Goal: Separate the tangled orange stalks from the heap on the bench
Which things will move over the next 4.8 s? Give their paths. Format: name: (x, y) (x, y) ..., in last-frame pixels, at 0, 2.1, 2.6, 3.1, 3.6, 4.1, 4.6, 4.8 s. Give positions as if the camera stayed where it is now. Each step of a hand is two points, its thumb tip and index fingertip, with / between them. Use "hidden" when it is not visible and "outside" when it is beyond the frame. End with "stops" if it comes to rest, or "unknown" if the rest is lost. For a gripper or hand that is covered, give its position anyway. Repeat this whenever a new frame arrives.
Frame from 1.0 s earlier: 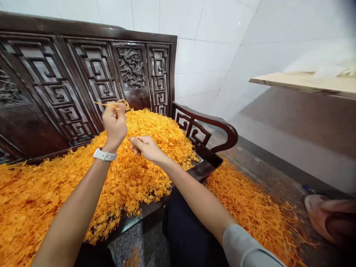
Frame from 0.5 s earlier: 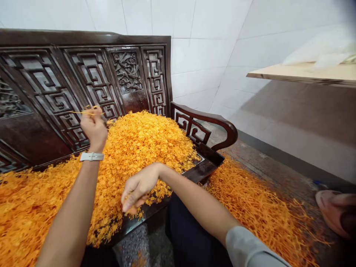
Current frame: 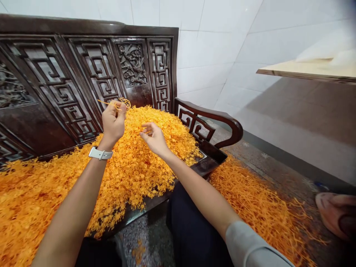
bare orange stalk bunch: (118, 105) hidden (183, 201) hidden hidden hidden hidden hidden
left hand: (126, 104)/(124, 111) (167, 190)/(169, 185) (172, 202)/(174, 196) (159, 195)/(157, 196) (88, 164)/(85, 162) (79, 159)/(77, 163) unknown
right hand: (140, 131)/(142, 130) (168, 156)/(165, 150) (212, 197)/(211, 200) (184, 221)/(180, 223) (94, 234)/(98, 235) (87, 243)/(93, 231) (96, 193)/(99, 191) (99, 156)/(105, 158)

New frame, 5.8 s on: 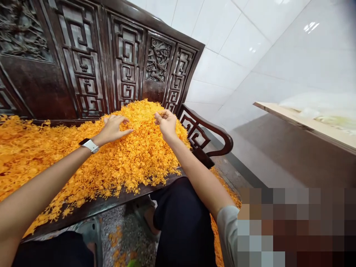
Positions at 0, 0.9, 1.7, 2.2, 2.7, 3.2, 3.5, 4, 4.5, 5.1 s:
tangled orange stalks with florets: (117, 122) hidden (145, 118) (141, 121) (130, 125) (130, 115) (150, 107) (143, 123) (142, 123) (125, 108)
left hand: (133, 129)/(129, 124) (120, 114)/(116, 101) (156, 117)/(150, 117) (147, 111)/(144, 119) (139, 118)/(133, 123) (135, 110)/(133, 107) (148, 129)/(155, 109) (148, 112)/(145, 115) (149, 117)/(138, 125) (128, 99)/(129, 97)
right hand: (155, 110)/(158, 114) (169, 101)/(171, 105) (153, 104)/(153, 110) (148, 104)/(146, 117) (158, 97)/(153, 112) (153, 104)/(150, 111) (152, 99)/(146, 103) (152, 102)/(147, 110) (143, 102)/(146, 113) (156, 100)/(156, 105)

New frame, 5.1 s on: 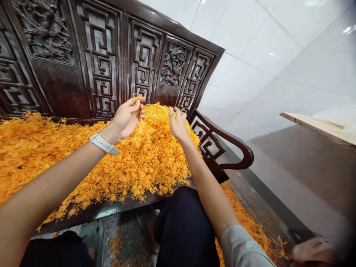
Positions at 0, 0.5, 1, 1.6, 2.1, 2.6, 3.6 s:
tangled orange stalks with florets: (139, 111) (139, 107) (144, 106) (131, 97) (167, 103) (138, 97) (147, 115)
left hand: (142, 102)/(144, 101) (150, 104)/(145, 97) (147, 111)/(141, 109) (140, 86)/(134, 92) (158, 123)/(149, 130) (145, 108)/(147, 109) (156, 124)/(151, 121)
right hand: (171, 105)/(170, 110) (152, 112)/(153, 114) (155, 124)/(149, 132) (144, 122)/(147, 117) (177, 107)/(169, 112) (168, 110)/(166, 116) (160, 111)/(161, 124)

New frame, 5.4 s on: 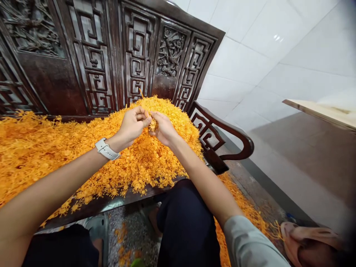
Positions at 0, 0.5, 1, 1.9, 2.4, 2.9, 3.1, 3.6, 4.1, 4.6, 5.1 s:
tangled orange stalks with florets: (149, 119) (146, 108) (145, 99) (148, 108) (154, 114) (151, 108) (148, 112) (145, 109) (142, 109) (142, 89) (107, 89)
left hand: (154, 120)/(147, 116) (155, 122)/(148, 119) (156, 112)/(148, 111) (151, 122)/(146, 118) (158, 117)/(150, 116) (159, 116)/(152, 118) (152, 114)/(150, 116) (149, 116)/(148, 118) (142, 117)/(142, 114) (148, 115)/(145, 111) (111, 97)/(109, 96)
right hand: (149, 112)/(152, 116) (145, 113)/(145, 117) unknown

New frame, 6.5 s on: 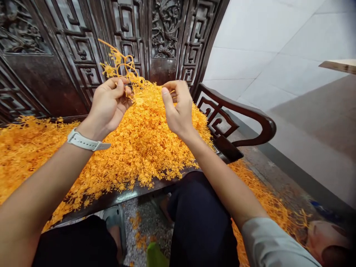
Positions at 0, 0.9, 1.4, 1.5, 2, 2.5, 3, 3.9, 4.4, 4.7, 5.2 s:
tangled orange stalks with florets: (121, 70) (131, 95) (123, 84) (122, 87) (135, 102) (139, 113) (110, 94) (104, 103) (135, 103) (130, 103) (110, 90)
left hand: (122, 80)/(124, 82) (148, 120)/(141, 117) (145, 115)/(144, 112) (141, 111)/(139, 108) (144, 118)/(143, 108) (147, 110)/(143, 119) (117, 87)/(108, 95) (106, 85)/(104, 96) (143, 94)/(137, 98) (128, 91)/(123, 95) (95, 63)/(91, 75)
right hand: (165, 89)/(161, 92) (139, 109)/(144, 109) (162, 96)/(167, 84) (166, 103)/(173, 89) (142, 102)/(147, 102) (147, 107)/(147, 107) (127, 131)/(137, 128) (153, 97)/(152, 87) (129, 106)/(137, 108) (122, 129)/(135, 130) (156, 98)/(161, 101)

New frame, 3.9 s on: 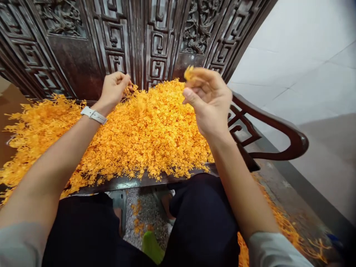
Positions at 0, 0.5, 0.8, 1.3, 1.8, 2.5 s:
tangled orange stalks with florets: (130, 90) (165, 93) (154, 93) (141, 76) (166, 87) (132, 102)
left hand: (136, 72)/(131, 82) (177, 84)/(166, 88) (155, 80)/(150, 84) (133, 46)/(127, 59) (166, 86)/(165, 85) (135, 95)/(134, 105)
right hand: (189, 88)/(187, 78) (160, 95)/(165, 98) (149, 117)/(159, 120) (184, 91)/(187, 95) (184, 82)/(181, 93) (205, 103)/(213, 76)

